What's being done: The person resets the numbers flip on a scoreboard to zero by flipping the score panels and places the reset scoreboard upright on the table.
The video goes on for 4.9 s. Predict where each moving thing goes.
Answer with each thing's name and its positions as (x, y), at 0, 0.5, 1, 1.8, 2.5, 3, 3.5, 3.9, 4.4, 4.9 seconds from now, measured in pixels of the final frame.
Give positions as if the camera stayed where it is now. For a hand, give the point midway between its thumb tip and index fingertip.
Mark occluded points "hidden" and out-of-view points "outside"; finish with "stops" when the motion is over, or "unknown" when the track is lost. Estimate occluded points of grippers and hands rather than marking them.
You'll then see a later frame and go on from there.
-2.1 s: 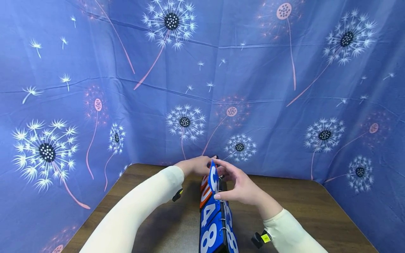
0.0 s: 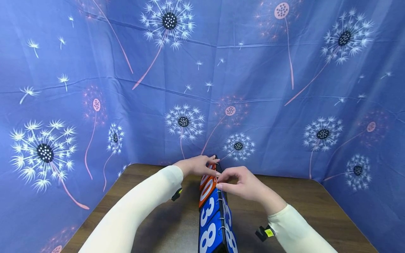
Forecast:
blue 3/2 number card: (227, 212) (227, 212) (226, 210) (231, 211) (235, 210) (237, 210) (245, 199) (242, 191) (223, 182) (195, 201)
right hand: (221, 188) (232, 202) (231, 207) (234, 207) (242, 205) (244, 205) (263, 197) (251, 188) (221, 182) (204, 206)

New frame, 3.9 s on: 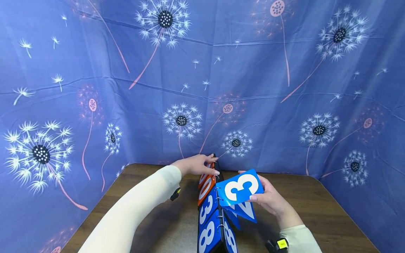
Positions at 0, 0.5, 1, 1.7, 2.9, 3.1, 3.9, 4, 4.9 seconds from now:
blue 3/2 number card: (240, 188) (221, 179) (194, 199) (204, 215) (207, 209) stops
blue 2/1 number card: (243, 212) (243, 212) (243, 212) (243, 212) (225, 209) (226, 209) (236, 206) (238, 204) (236, 186)
right hand: (249, 185) (219, 180) (203, 204) (207, 219) (229, 206) (229, 208) (243, 206) (246, 201) (242, 177)

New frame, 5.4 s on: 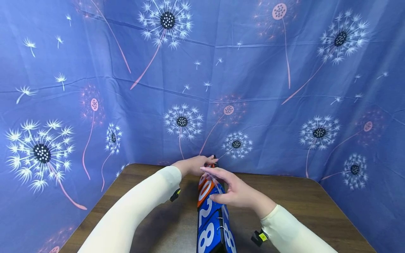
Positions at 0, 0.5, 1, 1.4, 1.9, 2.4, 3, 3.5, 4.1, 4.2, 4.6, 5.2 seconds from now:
blue 2/1 number card: (214, 186) (197, 198) (196, 212) (204, 214) (207, 211) stops
blue 1/0 number card: hidden (225, 213) (225, 213) (225, 213) (225, 213) (225, 213) (224, 209) (229, 210) (241, 193) (241, 192) (226, 185) (193, 200)
right hand: (210, 184) (207, 201) (204, 216) (208, 220) (209, 203) (235, 202) (229, 208) (234, 209) (255, 186) (254, 184) (230, 171) (195, 207)

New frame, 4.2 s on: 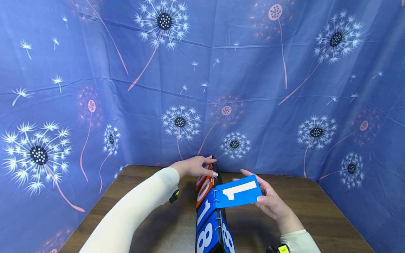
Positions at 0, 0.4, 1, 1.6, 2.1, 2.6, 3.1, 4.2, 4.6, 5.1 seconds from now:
blue 1/0 number card: (239, 192) (224, 185) (191, 200) (202, 209) (204, 206) stops
blue 8/7 number card: (228, 238) (228, 238) (228, 238) (228, 238) (228, 238) (227, 235) (229, 232) (244, 212) (226, 203) (189, 215)
right hand: (251, 183) (227, 171) (193, 207) (202, 216) (228, 219) (229, 230) (231, 233) (257, 206) (230, 188) (196, 225)

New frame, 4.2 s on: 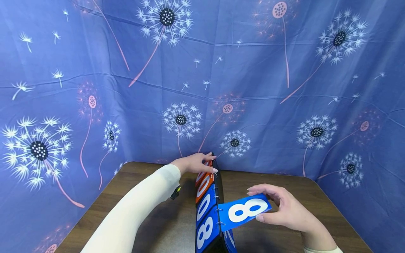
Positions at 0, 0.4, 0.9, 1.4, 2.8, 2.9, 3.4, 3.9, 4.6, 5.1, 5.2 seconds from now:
blue 8/7 number card: (245, 211) (227, 201) (189, 213) (202, 237) (208, 232) stops
blue 7/6 number card: (230, 240) (230, 240) (230, 240) (230, 240) (227, 232) (228, 231) (237, 227) (244, 216) (231, 202) (196, 211) (192, 219)
right hand: (258, 205) (231, 187) (197, 223) (207, 244) (230, 237) (231, 237) (241, 230) (251, 216) (244, 182) (203, 214) (203, 224)

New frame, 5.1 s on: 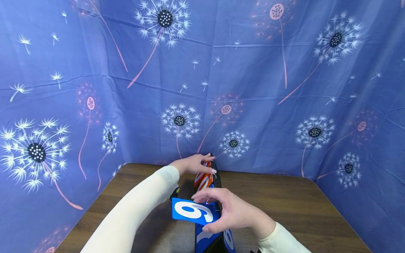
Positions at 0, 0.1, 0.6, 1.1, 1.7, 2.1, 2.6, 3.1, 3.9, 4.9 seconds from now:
blue 7/6 number card: (194, 212) (191, 220) (203, 238) (207, 233) (207, 233) (207, 233) (207, 233) (207, 233) (207, 233) hidden
blue 6/5 number card: (228, 240) (228, 240) (228, 240) (228, 240) (227, 235) (230, 231) (240, 225) (243, 208) (191, 218) (206, 232)
right hand: (202, 215) (202, 224) (208, 243) (220, 221) (226, 237) (231, 235) (243, 228) (250, 204) (199, 224) (212, 227)

